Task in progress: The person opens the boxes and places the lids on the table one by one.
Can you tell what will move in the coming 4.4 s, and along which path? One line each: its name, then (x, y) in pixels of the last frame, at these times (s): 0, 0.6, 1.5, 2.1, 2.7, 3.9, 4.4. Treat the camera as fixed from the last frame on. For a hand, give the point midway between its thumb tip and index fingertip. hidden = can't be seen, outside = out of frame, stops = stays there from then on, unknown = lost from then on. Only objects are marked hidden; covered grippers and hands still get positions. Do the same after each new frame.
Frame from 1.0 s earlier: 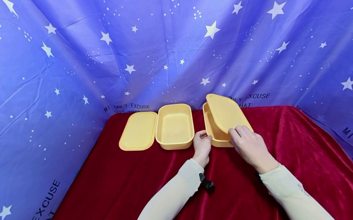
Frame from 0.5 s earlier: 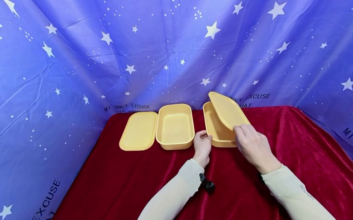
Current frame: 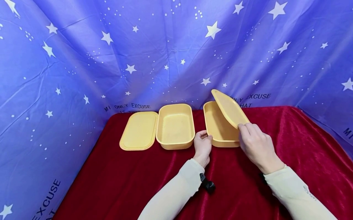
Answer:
large yellow plastic lid: (231, 110) (232, 107) (236, 105) (239, 104) (243, 105) (248, 106) (252, 106)
right hand: (248, 129) (251, 126) (256, 124) (260, 123) (262, 122) (269, 121) (275, 121)

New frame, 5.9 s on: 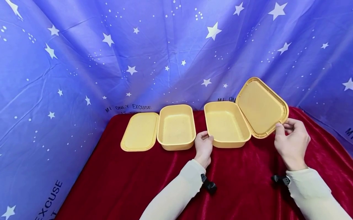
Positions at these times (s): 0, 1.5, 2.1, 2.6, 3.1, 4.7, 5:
large yellow plastic lid: (262, 108) (269, 110) (272, 113) (274, 114) (276, 118) (273, 125) (273, 126)
right hand: (288, 122) (296, 127) (300, 130) (302, 132) (304, 133) (297, 140) (298, 140)

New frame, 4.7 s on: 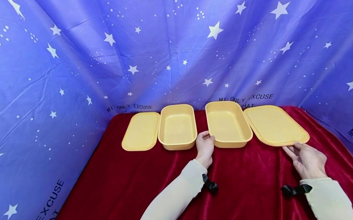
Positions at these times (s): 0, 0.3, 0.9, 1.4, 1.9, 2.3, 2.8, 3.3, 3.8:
right hand: (299, 140) (301, 141) (300, 141) (304, 141) (304, 141) (303, 143) (304, 142) (294, 139) (277, 135)

